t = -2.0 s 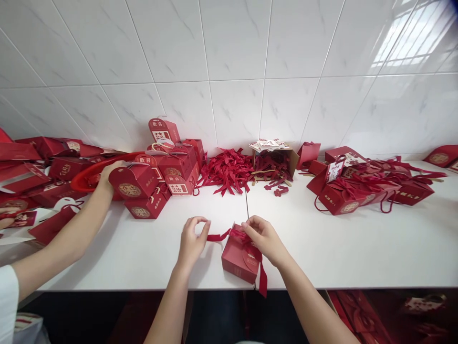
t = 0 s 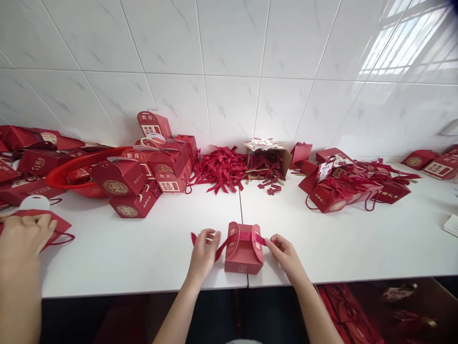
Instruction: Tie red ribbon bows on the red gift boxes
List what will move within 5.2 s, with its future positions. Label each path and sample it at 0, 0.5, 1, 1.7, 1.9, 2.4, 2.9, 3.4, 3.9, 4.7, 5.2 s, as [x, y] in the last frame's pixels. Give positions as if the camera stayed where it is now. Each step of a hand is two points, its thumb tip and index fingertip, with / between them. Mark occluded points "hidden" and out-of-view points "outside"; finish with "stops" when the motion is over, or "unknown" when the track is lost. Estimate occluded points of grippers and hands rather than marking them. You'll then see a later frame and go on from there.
red satin ribbon: [245, 236] [242, 238] [242, 237] [242, 235] [243, 235] [245, 233] [248, 237] [243, 178] [239, 208] [244, 239] [245, 240]
left hand: [219, 235]/[216, 242] [219, 257]/[219, 243] [210, 244]/[211, 255] [205, 241]/[207, 243] [197, 236]/[202, 230] [196, 219]/[196, 217] [223, 195]/[219, 188] [233, 183]/[237, 191] [237, 197]/[237, 211] [173, 255]/[173, 259] [232, 240]/[230, 233]
right hand: [267, 239]/[274, 248] [269, 250]/[264, 267] [276, 237]/[271, 236] [279, 237]/[275, 235] [291, 238]/[287, 235] [321, 225]/[314, 223] [282, 183]/[275, 181] [255, 184]/[250, 185] [258, 208]/[243, 209] [305, 240]/[309, 249] [260, 253]/[256, 220]

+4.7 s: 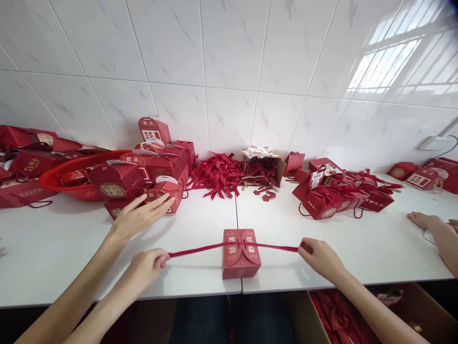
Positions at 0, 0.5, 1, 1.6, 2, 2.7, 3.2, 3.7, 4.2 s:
red gift box with rounded flaps: [240, 253] [241, 254] [241, 253] [247, 251] [253, 257] [246, 264] [242, 258] stops
red satin ribbon: [240, 243] [240, 243] [240, 243] [245, 245] [251, 246] [247, 248] [242, 246] stops
left hand: [169, 258]/[169, 262] [228, 244]/[226, 237] [230, 248]/[227, 237] [216, 250]/[215, 252] [241, 247]/[248, 260] [237, 253]/[254, 247] [228, 242]/[232, 247] [228, 241]/[220, 251] [226, 253]/[227, 247]
right hand: [298, 245]/[302, 254] [254, 257]/[251, 225] [247, 256]/[246, 229] [273, 248]/[284, 257] [266, 236]/[265, 249] [253, 255]/[255, 256] [260, 255]/[263, 255] [267, 254]/[269, 257] [257, 283]/[253, 233]

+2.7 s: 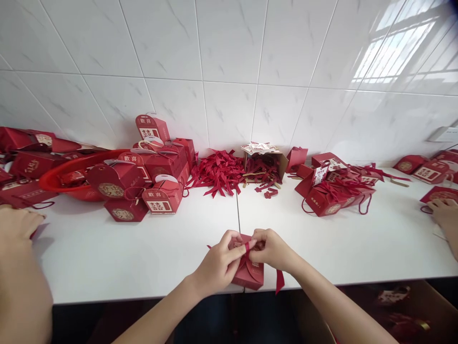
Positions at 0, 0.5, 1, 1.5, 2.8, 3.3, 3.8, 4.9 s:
red gift box with rounded flaps: [247, 266] [243, 259] [244, 257] [243, 257] [310, 202] stops
red satin ribbon: [248, 248] [243, 246] [244, 247] [243, 248] [314, 192] stops
red gift box with red cord handle: [162, 196] [162, 196] [162, 196] [162, 196] [200, 241] [219, 261] [229, 256] [235, 249]
red satin ribbon: hidden hidden hidden hidden hidden [235, 191] [337, 222] [284, 282]
left hand: [238, 254]/[255, 248] [229, 243]/[233, 247] [229, 241]/[221, 251] [226, 254]/[228, 247] [197, 262]/[179, 230] [211, 288]/[197, 244] [217, 271]/[214, 235] [228, 230]/[224, 215]
right hand: [254, 256]/[257, 257] [262, 255]/[265, 256] [268, 255]/[271, 258] [259, 284]/[254, 233] [239, 208]/[238, 200] [236, 191]/[236, 187] [382, 158]/[363, 143] [255, 243]/[257, 236]

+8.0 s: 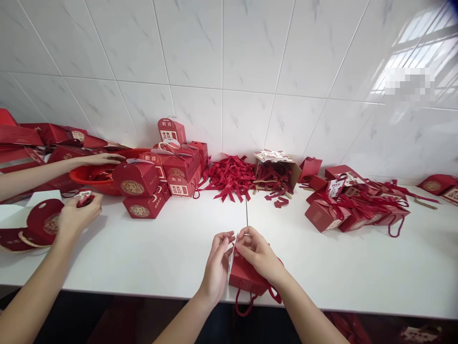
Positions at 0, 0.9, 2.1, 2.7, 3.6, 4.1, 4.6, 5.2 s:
red gift box with red cord handle: [248, 270] [249, 263] [250, 263] [250, 263] [258, 268] stops
red satin ribbon: [273, 286] [257, 251] [250, 248] [250, 248] [258, 254] [261, 252] [266, 206] [259, 236]
left hand: [228, 238]/[233, 238] [233, 236]/[232, 241] [222, 275]/[229, 254] [215, 248]/[216, 244] [241, 218]/[240, 213] [252, 204]/[256, 207] [261, 212]/[252, 189] [255, 226]/[261, 211]
right hand: [236, 243]/[239, 242] [287, 234]/[289, 233] [272, 267]/[270, 282] [289, 256]/[286, 256] [297, 221]/[292, 214] [299, 207]/[289, 203] [278, 212]/[266, 207] [281, 236]/[263, 237]

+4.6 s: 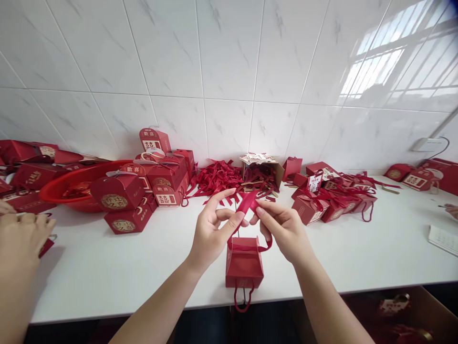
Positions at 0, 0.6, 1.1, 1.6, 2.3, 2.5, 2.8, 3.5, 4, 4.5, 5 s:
red gift box with red cord handle: [244, 263] [244, 263] [245, 262] [246, 261] [246, 261] [246, 261] [249, 264] [249, 275] [250, 276] [250, 275] [247, 270]
red satin ribbon: [248, 205] [244, 234] [245, 235] [247, 253] [245, 252] [246, 252] [249, 256] [249, 256] [251, 258] [247, 261] [247, 259]
left hand: [243, 212]/[235, 191] [239, 225]/[245, 211] [206, 229]/[204, 214] [213, 252]/[211, 249] [238, 253]/[229, 252] [238, 254]/[225, 262] [221, 254]/[221, 259] [239, 265]/[253, 256] [240, 265]/[258, 263] [240, 263]/[251, 270] [229, 258]/[231, 264]
right hand: [258, 210]/[248, 206] [263, 232]/[247, 235] [295, 230]/[287, 224] [287, 248]/[281, 236] [255, 252]/[254, 234] [262, 249]/[266, 243] [278, 259]/[281, 271] [251, 260]/[248, 266] [256, 268]/[257, 266] [255, 267]/[251, 266] [269, 261]/[274, 264]

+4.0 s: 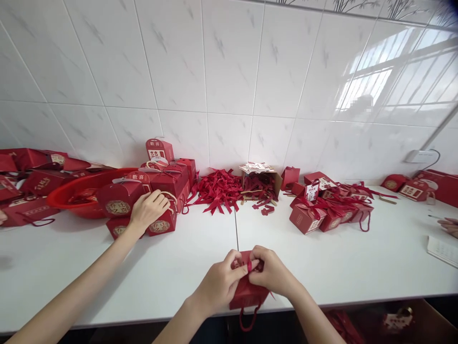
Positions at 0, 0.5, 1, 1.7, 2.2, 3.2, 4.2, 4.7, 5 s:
red gift box with red cord handle: [248, 284] [249, 283] [246, 278] [245, 290] [246, 289] [310, 210] stops
red satin ribbon: [250, 266] [246, 269] [246, 266] [243, 281] [235, 279] [313, 201] stops
red hexagonal gift box with gold cord handle: [162, 219] [162, 219] [162, 219] [162, 219] [162, 219] [162, 219] [207, 253] hidden hidden
left hand: [239, 273]/[257, 270] [239, 271]/[250, 277] [228, 264]/[230, 271] [224, 273]/[220, 287] [221, 279]/[219, 266] [182, 244]/[161, 234] [193, 267]/[194, 263] unknown
right hand: [254, 276]/[256, 273] [253, 275]/[250, 274] [268, 269]/[272, 272] [273, 281]/[268, 269] [250, 310]/[238, 274] [285, 227]/[285, 216] [273, 234]/[272, 225] [236, 220]/[234, 213] [237, 219]/[235, 212]

